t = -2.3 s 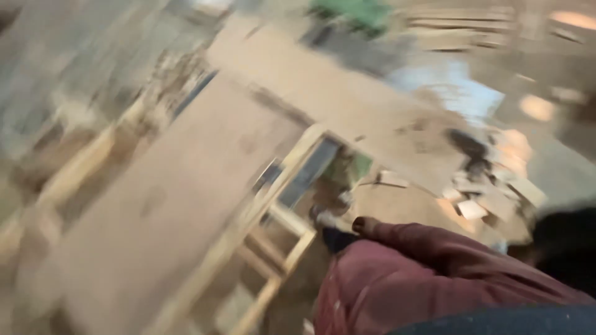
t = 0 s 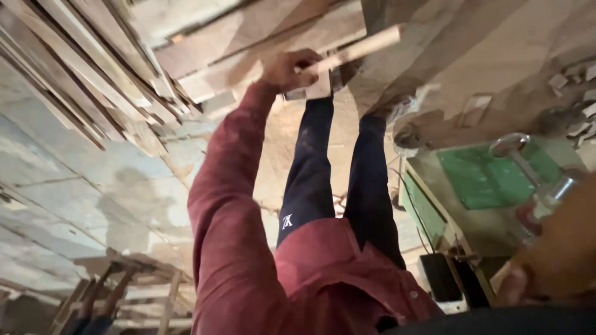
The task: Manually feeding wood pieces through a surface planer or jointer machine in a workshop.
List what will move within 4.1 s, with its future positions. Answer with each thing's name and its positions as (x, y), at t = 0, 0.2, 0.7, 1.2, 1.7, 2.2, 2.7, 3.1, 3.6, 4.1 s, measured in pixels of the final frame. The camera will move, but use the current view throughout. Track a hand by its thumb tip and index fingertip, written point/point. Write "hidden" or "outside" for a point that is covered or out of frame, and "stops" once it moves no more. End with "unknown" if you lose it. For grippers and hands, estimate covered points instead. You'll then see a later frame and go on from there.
long pale wooden plank with a cracked end: (340, 58) (326, 27) (393, 30) outside outside outside outside outside outside outside
left hand: (312, 80)/(317, 60) (303, 53)/(322, 44) outside (572, 15)/outside outside outside outside outside outside outside
right hand: (533, 253)/(587, 250) (499, 241)/(557, 241) (464, 200)/(512, 167) (520, 229)/outside outside outside outside outside outside outside

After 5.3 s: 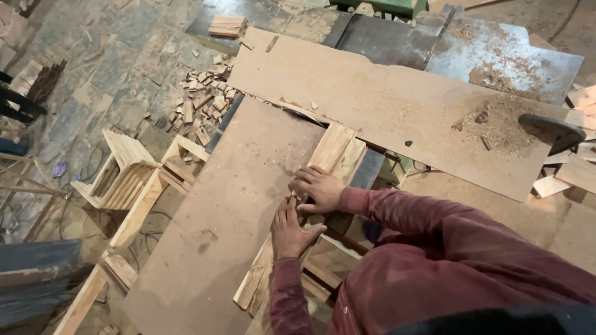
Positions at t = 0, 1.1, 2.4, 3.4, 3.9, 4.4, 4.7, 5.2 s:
long pale wooden plank with a cracked end: (293, 214) (273, 205) (301, 233) (289, 229) (283, 222) (302, 232) (303, 223) (305, 224)
sliding saw table with wooden fence: (233, 214) (208, 210) (232, 231) stops
small metal hinge stop: hidden hidden hidden hidden (329, 206) (328, 226) (321, 227) hidden
left hand: (324, 227)/(292, 195) (305, 209)/(271, 190) (287, 255)/(284, 232) (280, 242)/(262, 234) (298, 236)/(269, 219) (308, 241)/(290, 227) (323, 241)/(299, 219) (335, 241)/(301, 211)
right hand: (301, 208)/(293, 183) (280, 197)/(279, 180) (343, 232)/(328, 194) (354, 215)/(323, 190) (340, 201)/(331, 191) (343, 228)/(324, 214) (335, 218)/(320, 213) (314, 208)/(308, 178)

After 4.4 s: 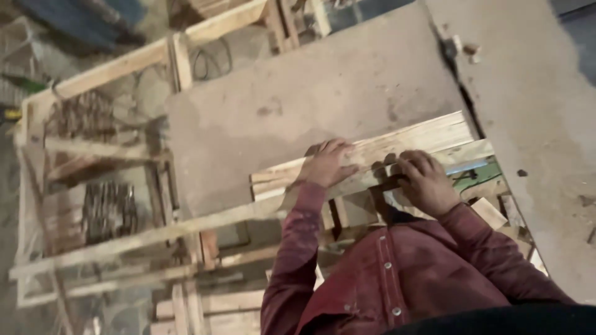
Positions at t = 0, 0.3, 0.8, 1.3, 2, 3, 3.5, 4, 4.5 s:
long pale wooden plank with a cracked end: (361, 158) (370, 152) (370, 154) (377, 152) (373, 151) (365, 147) (379, 157) (499, 4) (464, 117)
sliding saw table with wooden fence: (312, 107) (312, 107) (312, 107) (316, 99) (308, 105) (306, 98) (300, 114) stops
small metal hinge stop: (391, 171) (384, 167) hidden hidden hidden (396, 157) hidden hidden hidden
left hand: (358, 169)/(352, 146) (371, 179)/(365, 146) (382, 188)/(376, 142) (386, 183)/(379, 142) (384, 179)/(373, 137) (383, 175)/(374, 134) (389, 160)/(383, 149) (453, 131)/(454, 85) (369, 139)/(364, 128)
right hand: (401, 183)/(399, 159) (402, 171)/(395, 155) (390, 148)/(409, 119) (392, 150)/(406, 126) (387, 146)/(399, 122) (397, 171)/(409, 149) (435, 166)/(445, 150) (473, 80)/outside (434, 147)/(420, 118)

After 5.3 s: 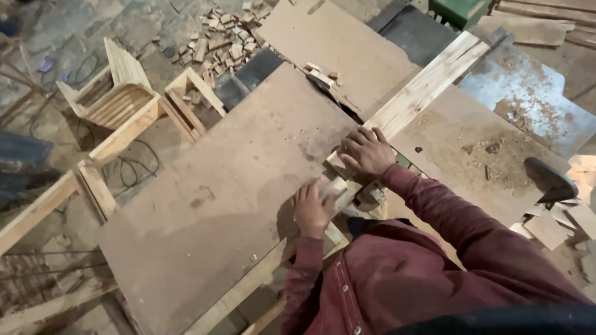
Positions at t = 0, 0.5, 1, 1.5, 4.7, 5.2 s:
long pale wooden plank with a cracked end: (412, 100) (420, 103) (419, 94) (390, 70) (367, 33) outside
sliding saw table with wooden fence: (228, 191) (244, 185) (229, 171) (227, 166) hidden hidden
left hand: (332, 193)/(318, 179) (327, 233)/(303, 214) (322, 234)/(301, 228) (303, 205)/(275, 203) unknown
right hand: (343, 158)/(343, 142) (341, 173)/(340, 147) (339, 179)/(339, 146) (312, 151)/(311, 123) (358, 65)/(338, 41) (343, 13)/outside

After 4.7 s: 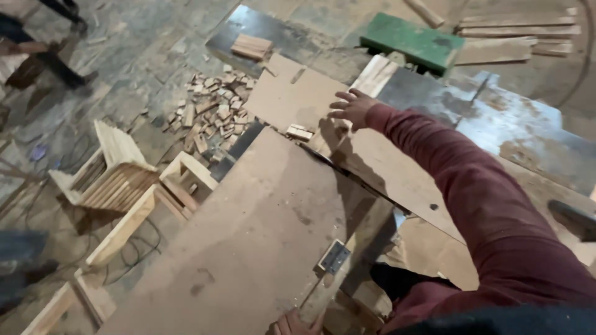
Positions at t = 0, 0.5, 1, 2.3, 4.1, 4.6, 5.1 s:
long pale wooden plank with a cracked end: (356, 100) (323, 60) (357, 106) (412, 229) (390, 226) stops
sliding saw table with wooden fence: hidden hidden (229, 262) (246, 268) (246, 288) (245, 280) (249, 281)
right hand: (353, 131)/(329, 113) (329, 86)/(321, 71) (353, 134)/(330, 117) (333, 257)/(330, 222) (413, 214)/(410, 207) unknown

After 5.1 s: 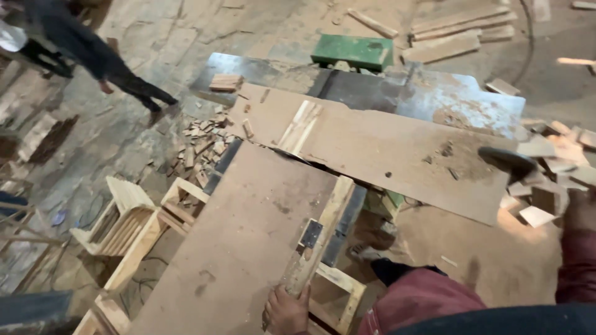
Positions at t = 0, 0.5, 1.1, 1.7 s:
long pale wooden plank with a cracked end: (299, 128) (287, 128) (324, 136) (327, 173)
sliding saw table with wooden fence: (237, 251) (236, 252) (232, 243) (230, 261)

